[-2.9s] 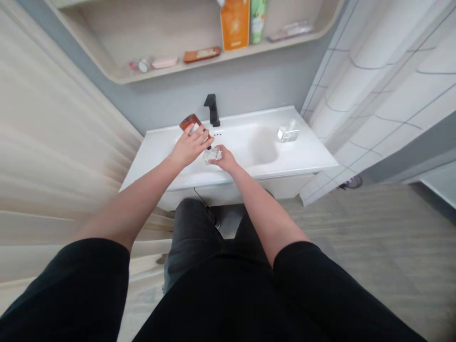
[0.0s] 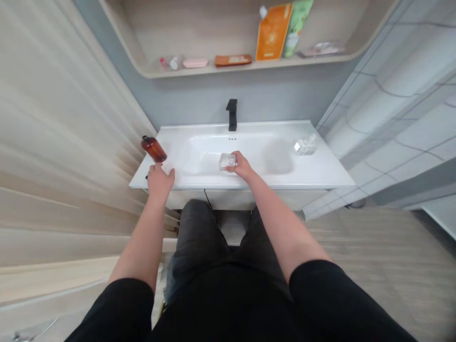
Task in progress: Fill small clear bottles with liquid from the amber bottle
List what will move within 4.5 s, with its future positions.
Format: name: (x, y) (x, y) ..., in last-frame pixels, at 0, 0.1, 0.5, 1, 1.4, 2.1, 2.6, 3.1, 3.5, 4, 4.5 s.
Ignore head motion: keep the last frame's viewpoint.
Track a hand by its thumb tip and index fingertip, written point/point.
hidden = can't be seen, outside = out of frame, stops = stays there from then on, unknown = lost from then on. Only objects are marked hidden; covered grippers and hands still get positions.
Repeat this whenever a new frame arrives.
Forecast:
white pump top: hidden hidden (176, 170) (208, 148) (223, 150) (226, 158) (228, 160) (230, 159) (228, 157) (227, 160) (222, 160)
left hand: (172, 170)/(162, 164) (176, 174)/(165, 167) (181, 171)/(177, 168) (213, 151)/(210, 148) (223, 156)/(222, 152) (225, 160)/(225, 159) (225, 165)/(232, 159) (229, 164)/(233, 150) (227, 163)/(225, 157) (223, 163)/(221, 161) (207, 170)/(203, 171)

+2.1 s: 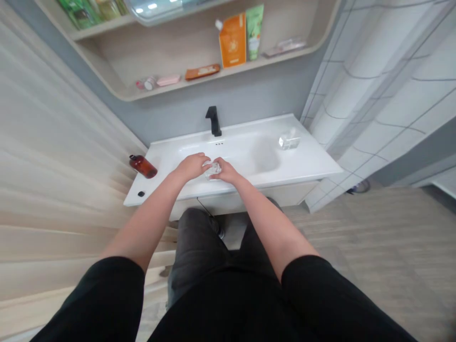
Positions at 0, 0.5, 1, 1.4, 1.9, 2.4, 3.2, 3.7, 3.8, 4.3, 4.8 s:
small clear square bottle: (213, 169) (213, 169) (214, 168) (213, 169) (212, 172) (212, 171) (300, 151) (298, 147) (298, 147) (294, 150) (294, 150)
left hand: (209, 166)/(211, 165) (210, 171)/(217, 164) (214, 169)/(216, 154) (211, 168)/(210, 162) (209, 169)/(207, 167) (196, 178)/(194, 179) (197, 180)/(195, 186) (197, 181)/(195, 185) (196, 180)/(195, 185) (197, 181)/(195, 185) (191, 180)/(192, 178)
right hand: (209, 179)/(213, 165) (209, 178)/(213, 165) (209, 177)/(212, 164) (209, 177)/(213, 165) (209, 179)/(212, 166) (208, 178)/(214, 168) (291, 151)/(310, 149) (289, 146)/(307, 146) (289, 145)/(308, 144) (251, 173)/(250, 172) (221, 173)/(221, 173)

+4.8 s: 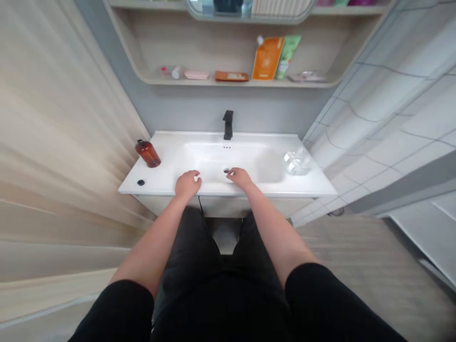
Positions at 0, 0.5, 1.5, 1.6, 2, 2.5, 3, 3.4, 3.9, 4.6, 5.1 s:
amber bottle: (148, 154) (148, 154) (148, 154) (148, 154) (174, 157) (227, 175) (227, 174) (228, 174) (227, 175) (311, 176) (316, 175)
black bottle cap: (141, 182) (141, 181) (139, 147) (139, 144) (161, 144) (227, 165) (228, 163) (231, 164) (228, 164) (318, 166) (326, 164)
left hand: (198, 178)/(199, 176) (145, 186)/(143, 181) unknown
right hand: (228, 177)/(228, 177) (229, 175)/(228, 176) (231, 174)/(230, 175) (230, 174)/(230, 175) (227, 174)/(228, 175) (223, 191)/(220, 175) (223, 191)/(222, 173) (224, 190)/(223, 174) (223, 192)/(223, 179) (294, 181)/(310, 179) (314, 182)/(313, 183)

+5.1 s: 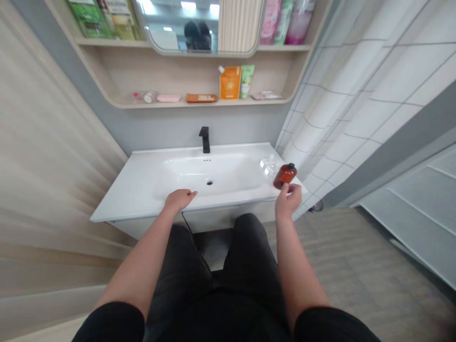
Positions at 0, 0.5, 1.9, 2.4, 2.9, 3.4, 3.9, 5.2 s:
amber bottle: (285, 177) (285, 177) (213, 187) (213, 187) (212, 187) (213, 186) (213, 185) (114, 192)
black bottle cap: (291, 166) (291, 166) (209, 180) (209, 178) (200, 173) (135, 187) (136, 190) (137, 190)
left hand: (196, 192)/(192, 198) (195, 190)/(191, 198) (207, 183)/(207, 180) (212, 180)/(209, 177) (203, 172)/(197, 174) (143, 186)/(138, 188) (141, 191)/(137, 188) unknown
right hand: (284, 183)/(284, 183) (229, 184)/(231, 179) (210, 198)/(208, 179) (209, 198)/(209, 181) (208, 200)/(208, 181) (208, 198)/(210, 181) (208, 198)/(210, 181) (208, 195)/(207, 188)

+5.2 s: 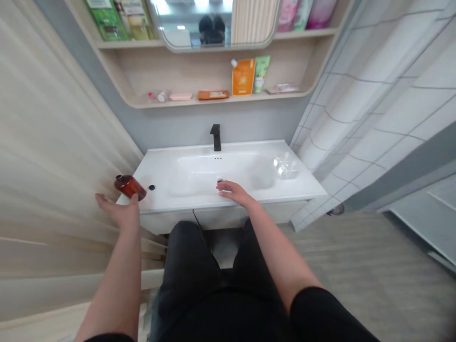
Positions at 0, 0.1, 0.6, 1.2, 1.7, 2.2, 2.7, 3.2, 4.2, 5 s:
small clear square bottle: (288, 171) (288, 171) (292, 171) (225, 182) (211, 187) (212, 184) (212, 185) stops
white pump top: hidden hidden hidden (222, 177) (209, 181) (210, 180) (210, 179) (209, 180) (183, 172) (164, 186)
right hand: (218, 194)/(218, 187) (218, 192)/(218, 187) (281, 174)/(306, 167) (224, 189)/(229, 177) (211, 196)/(211, 182) stops

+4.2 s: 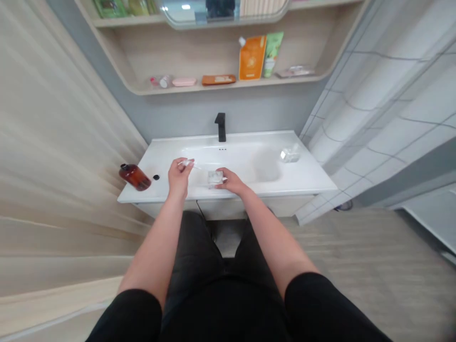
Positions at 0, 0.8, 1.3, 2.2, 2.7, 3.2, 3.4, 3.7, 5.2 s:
amber bottle: (135, 177) (135, 177) (135, 177) (134, 176) (168, 164) (231, 167) (233, 169) (229, 169) (228, 172)
small clear square bottle: (215, 179) (215, 180) (210, 182) (127, 200) (138, 186) (208, 168) (213, 164) (212, 165) (210, 167)
white pump top: (186, 162) (168, 176) (157, 183) stops
left hand: (192, 164)/(186, 162) (163, 185)/(160, 184) (205, 196)/(195, 175) (140, 205)/(121, 196) (151, 194)/(136, 182) (214, 177)/(206, 163) (220, 173)/(212, 160) (218, 172)/(210, 159) (216, 174)/(207, 161)
right hand: (215, 188)/(215, 174) (215, 188)/(215, 174) (209, 191)/(209, 175) (132, 187)/(134, 160) (162, 175)/(168, 152) (226, 173)/(231, 160) (228, 175)/(232, 164) (225, 174)/(229, 163) (224, 178)/(226, 167)

